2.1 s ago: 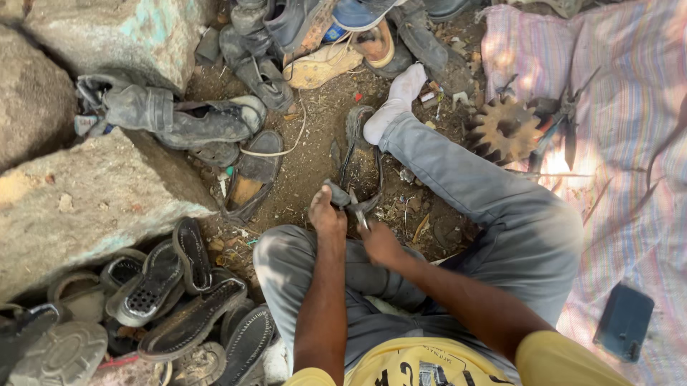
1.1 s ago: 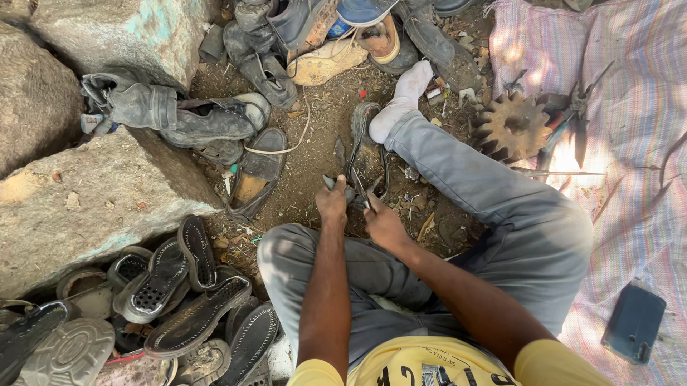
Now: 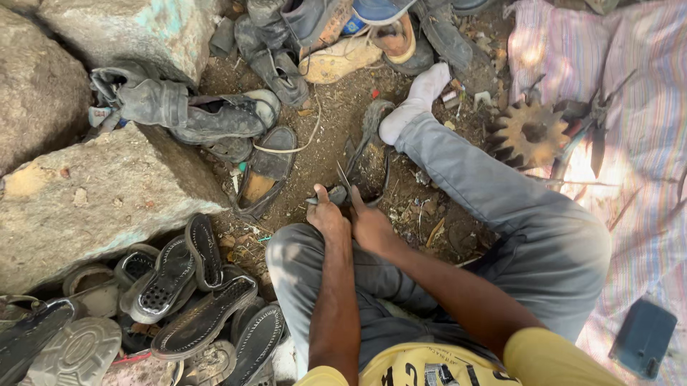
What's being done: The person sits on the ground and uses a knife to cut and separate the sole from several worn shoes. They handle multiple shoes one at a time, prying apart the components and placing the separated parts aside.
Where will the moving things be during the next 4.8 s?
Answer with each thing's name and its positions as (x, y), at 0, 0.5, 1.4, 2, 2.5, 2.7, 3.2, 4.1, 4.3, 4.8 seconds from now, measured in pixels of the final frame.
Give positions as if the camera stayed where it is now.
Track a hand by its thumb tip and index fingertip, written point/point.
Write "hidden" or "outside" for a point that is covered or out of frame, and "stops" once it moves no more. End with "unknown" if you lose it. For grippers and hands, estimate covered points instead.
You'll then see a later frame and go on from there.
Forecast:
knife with blue handle: (348, 187) (354, 205) (363, 236) (375, 258) (395, 198) (378, 192) (354, 192) (417, 212) (413, 229) (382, 219)
cut-out dark shoe rim: (371, 153) (366, 162) (372, 166) (368, 173) (370, 168) (369, 166) (368, 159) (371, 166) (375, 166) (384, 163)
dark leather scrap: (331, 196) (324, 197) (337, 202) (337, 211) (337, 218) (343, 209) (350, 200) hidden hidden (370, 201)
left hand: (315, 185)/(325, 199) (305, 189)/(319, 195) (311, 188)/(324, 199) (343, 180)/(325, 162) (351, 203)/(342, 202) (351, 202)/(346, 201) (351, 203)/(339, 196) (369, 214)/(360, 196) (371, 210)/(367, 205) (375, 203)/(369, 198)
right hand: (353, 215)/(358, 187) (374, 261)/(365, 233) (390, 242)/(388, 234) (372, 243)/(359, 235) (399, 211)/(397, 197) (384, 209)/(374, 183) (365, 197)/(357, 193) (418, 228)/(419, 207) (421, 239)/(414, 221) (386, 226)/(377, 228)

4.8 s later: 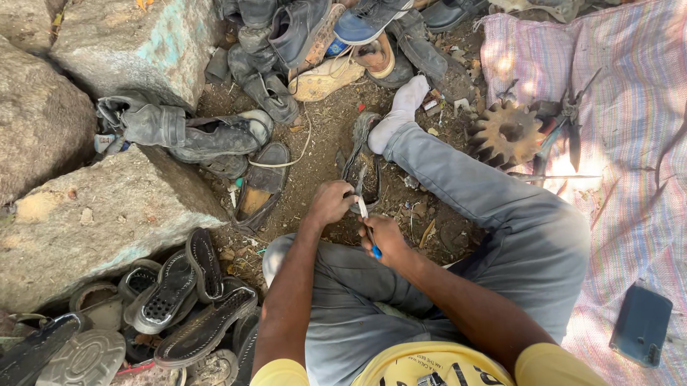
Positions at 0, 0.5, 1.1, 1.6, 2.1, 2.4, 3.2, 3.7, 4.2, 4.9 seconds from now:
knife with blue handle: (364, 213) (348, 201) (398, 234) (405, 225) (413, 216) (413, 214) (390, 228) (383, 222) (384, 224) (395, 223)
cut-out dark shoe rim: (363, 161) (364, 163) (374, 164) (374, 164) (368, 172) (316, 229) hidden hidden hidden hidden
dark leather scrap: (352, 197) (338, 201) (298, 198) hidden hidden hidden hidden hidden hidden hidden
dusty grey leather shoe: (265, 86) (265, 86) (265, 86) (265, 86) (265, 86) (265, 86) (265, 86) (265, 86) (295, 138) (285, 176)
left hand: (357, 199)/(351, 195) (352, 191)/(346, 189) (277, 189)/(284, 184) (622, 141)/(587, 102) (357, 205)/(339, 205) (297, 266)/(300, 265) (325, 165)/(323, 169) (292, 86)/(270, 85) (293, 161)/(281, 156) (286, 198)/(278, 192)
right hand: (368, 220)/(360, 223) (342, 205)/(337, 208) (396, 242)/(394, 247) (400, 239)/(398, 235) (412, 227)/(408, 223) (412, 226)/(408, 224) (387, 237)/(386, 230) (384, 234)/(384, 222) (382, 235)/(382, 225) (393, 236)/(396, 223)

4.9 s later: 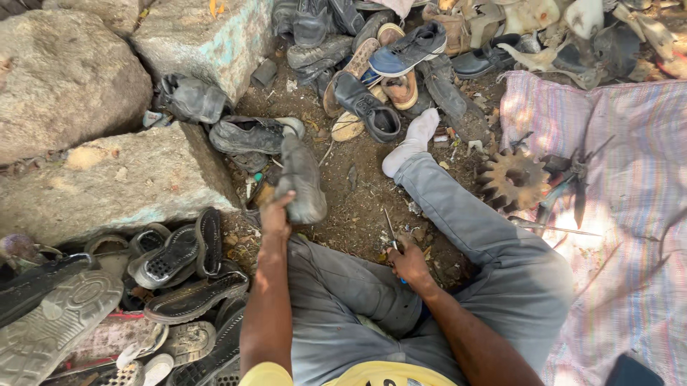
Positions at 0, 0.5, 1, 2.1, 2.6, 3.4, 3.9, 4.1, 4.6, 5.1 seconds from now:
knife with blue handle: (393, 238) (389, 236) (389, 241) (413, 221) (401, 211) (400, 191) (397, 195) (393, 192) (384, 193) (384, 201)
dusty grey leather shoe: (302, 177) (316, 187) (196, 72) (315, 119) stops
black lace-up shoe: (367, 107) (367, 107) (367, 107) (365, 190) (338, 186) stops
left hand: (298, 194)/(292, 188) (300, 190)/(286, 198) (225, 126)/(217, 145) (360, 195)/(356, 169) (377, 200)/(371, 173) (371, 210)/(376, 184) (370, 209)/(372, 191) (371, 208)/(372, 191) (377, 198)/(373, 192) (373, 192)/(371, 189)
right hand: (388, 250)/(394, 239) (386, 248)/(394, 235) (384, 247)/(391, 240) (407, 230)/(406, 227) (405, 224)/(407, 215) (406, 199)/(408, 194) (404, 205)/(404, 197) (402, 202)/(400, 196) (392, 203)/(392, 192) (388, 211)/(390, 204)

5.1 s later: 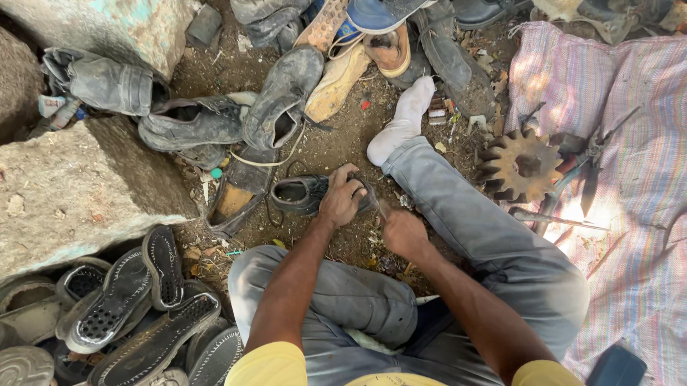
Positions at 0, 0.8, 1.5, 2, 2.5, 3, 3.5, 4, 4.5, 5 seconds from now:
knife with blue handle: (378, 206) (368, 222) (383, 223) (377, 225) (388, 215) (393, 195) (372, 208) (364, 231) (364, 255) (371, 253)
black lace-up shoe: (320, 195) (320, 200) (340, 202) (338, 204) (353, 190) (355, 180) (357, 189) (360, 186) (362, 192) (366, 197)
left hand: (364, 194)/(361, 190) (356, 180)/(354, 179) (374, 196)/(346, 186) (370, 192)/(353, 195) (373, 188)/(370, 193) (382, 169)/(371, 179) (366, 160)/(361, 172) (353, 153)/(352, 170) (370, 216)/(351, 209) (376, 227)/(363, 231)
right hand: (383, 219)/(384, 208) (365, 236)/(372, 237) (385, 237)/(388, 228) (383, 240)/(386, 231) (392, 230)/(396, 230) (395, 209)/(394, 203) (373, 221)/(374, 209) (362, 243)/(369, 236) (358, 263)/(362, 250) (375, 233)/(377, 229)

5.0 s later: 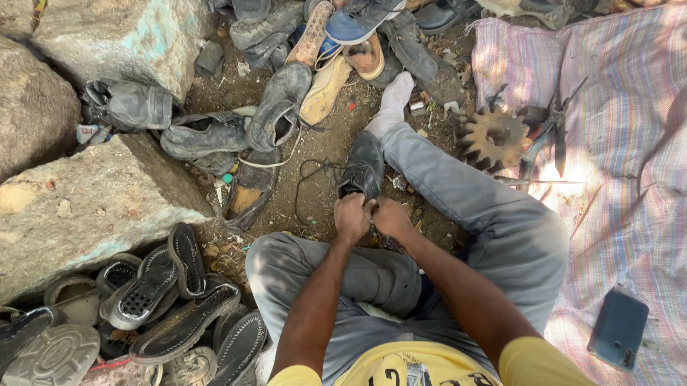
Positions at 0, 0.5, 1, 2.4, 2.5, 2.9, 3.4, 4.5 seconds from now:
knife with blue handle: (372, 224) (378, 222) (381, 231) (382, 232) (378, 234) (374, 226) (397, 222) hidden
black lace-up shoe: (362, 174) (369, 172) (375, 172) (379, 175) (373, 172) (351, 175) (345, 183) (343, 180)
black sole with grid heel: hidden hidden hidden hidden (390, 182) (380, 179) (377, 174) (377, 174)
left hand: (373, 199)/(362, 205) (376, 192)/(373, 200) (375, 190)/(378, 189) (370, 188)/(376, 185) (366, 188)/(372, 184) (351, 188)/(347, 190) (334, 199)/(319, 184) (359, 162)/(352, 139)
right hand: (374, 210)/(376, 207) (374, 228)/(380, 227) (376, 238)/(382, 237) (377, 225)/(379, 230) (374, 231)/(376, 234) (368, 238)/(372, 239) (398, 235)/(400, 220) (509, 162)/(509, 143)

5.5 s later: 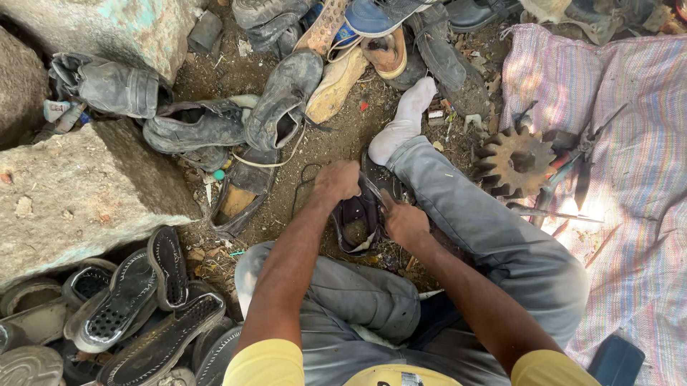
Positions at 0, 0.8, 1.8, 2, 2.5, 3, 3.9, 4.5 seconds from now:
knife with blue handle: (375, 191) (370, 210) (393, 241) (373, 227) (400, 248) (579, 207) (447, 216) (384, 209)
black lace-up shoe: (355, 214) (356, 235) (359, 266) (361, 271) (380, 312) (506, 215) hidden hidden
black sole with grid heel: (381, 178) (381, 178) (381, 178) (381, 178) (381, 178) (381, 178) outside hidden
left hand: (356, 196)/(351, 185) (352, 235)/(343, 231) (357, 284)/(356, 282) (360, 293)/(360, 291) (369, 340)/(372, 328) (345, 218)/(334, 211) outside (315, 34)/(293, 6)
right hand: (382, 208)/(383, 188) (380, 224)/(377, 210) (412, 259)/(400, 231) (393, 245)/(386, 224) (405, 276)/(402, 249) (523, 245)/(518, 234) (430, 240)/(438, 227) (389, 233)/(390, 216)

